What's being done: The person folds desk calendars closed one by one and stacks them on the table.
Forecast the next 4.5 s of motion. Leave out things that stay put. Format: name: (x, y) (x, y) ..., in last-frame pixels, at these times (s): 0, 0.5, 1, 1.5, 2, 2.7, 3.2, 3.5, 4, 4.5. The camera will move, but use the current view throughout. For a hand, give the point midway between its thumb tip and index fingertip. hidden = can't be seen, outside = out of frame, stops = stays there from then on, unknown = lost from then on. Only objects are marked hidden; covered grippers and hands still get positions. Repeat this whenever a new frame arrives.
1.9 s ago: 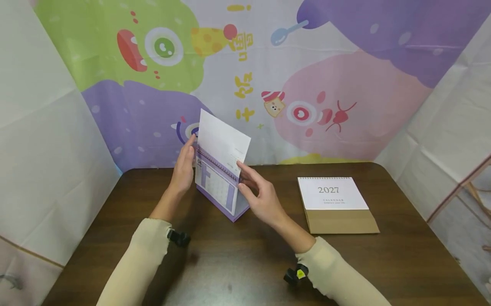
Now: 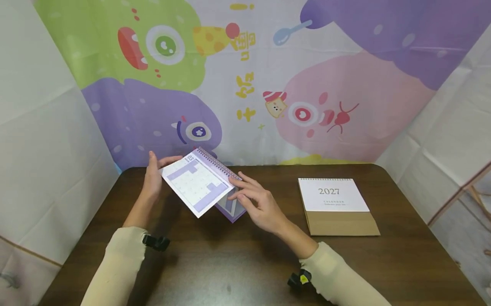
left hand: (172, 155) (182, 161) (189, 161) (188, 158) (191, 157) (202, 155) (208, 157) stops
right hand: (232, 196) (232, 198) (233, 197) (243, 195) (251, 195) (251, 189) (247, 192) stops

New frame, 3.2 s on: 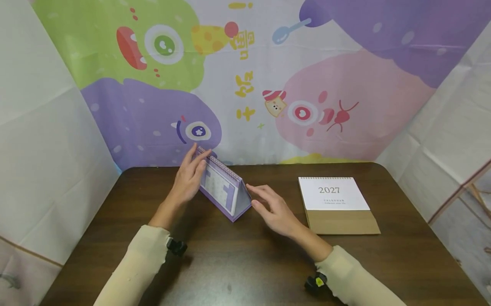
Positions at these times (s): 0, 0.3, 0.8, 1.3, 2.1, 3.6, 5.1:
right hand: (247, 192) (246, 191) (245, 192) (245, 190) (249, 187) (248, 180) (244, 172)

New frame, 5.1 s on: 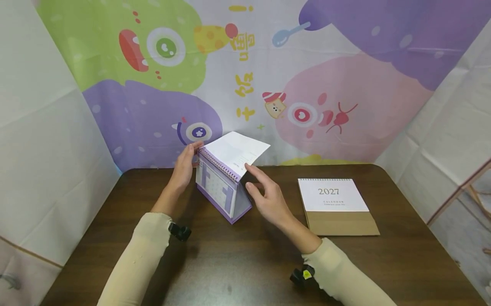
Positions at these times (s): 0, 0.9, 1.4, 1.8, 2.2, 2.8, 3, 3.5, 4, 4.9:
left hand: (199, 144) (192, 138) (181, 134) (173, 139) (164, 146) (162, 155) (162, 157) (168, 165) (186, 170) (189, 159)
right hand: (244, 173) (238, 177) (231, 186) (230, 189) (230, 194) (228, 199) (228, 200) (229, 204) (231, 209) (237, 208)

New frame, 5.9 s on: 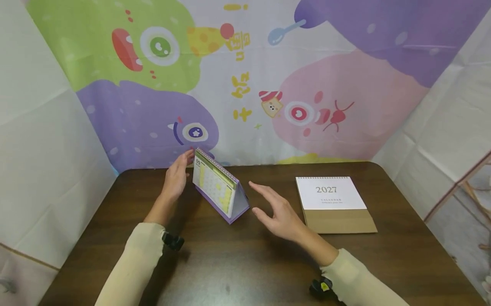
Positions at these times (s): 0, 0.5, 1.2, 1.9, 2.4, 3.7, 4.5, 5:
left hand: (190, 152) (199, 149) (202, 149) (205, 151) (205, 151) (203, 145) (202, 143) (188, 137)
right hand: (249, 194) (243, 198) (243, 197) (244, 195) (244, 190) (241, 183) (238, 180) (234, 180)

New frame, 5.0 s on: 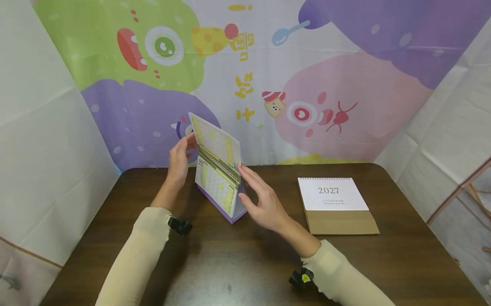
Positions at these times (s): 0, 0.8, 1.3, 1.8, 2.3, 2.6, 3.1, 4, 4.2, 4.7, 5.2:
purple desk calendar: (219, 178) (219, 183) (214, 184) (212, 185) (215, 185) (218, 185) (220, 186) (220, 185) (221, 186) (223, 187) (228, 187)
left hand: (191, 136) (174, 142) (167, 151) (171, 161) (180, 164) (181, 159) (185, 154) (189, 156) (189, 156) (191, 159) (192, 163)
right hand: (236, 180) (232, 189) (228, 198) (229, 204) (231, 208) (234, 199) (237, 191) (236, 189) (237, 190) (244, 189) (252, 185)

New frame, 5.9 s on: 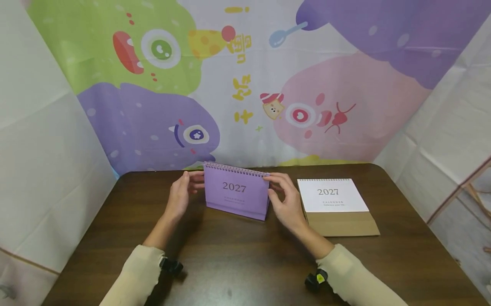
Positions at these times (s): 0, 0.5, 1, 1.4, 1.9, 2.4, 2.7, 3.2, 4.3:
purple desk calendar: (236, 191) (243, 191) (250, 192) (256, 193) stops
left hand: (196, 170) (202, 173) (209, 176) (213, 179) (213, 176) (220, 180) stops
right hand: (263, 183) (270, 180) (278, 177) (283, 177) (289, 172) (287, 173) stops

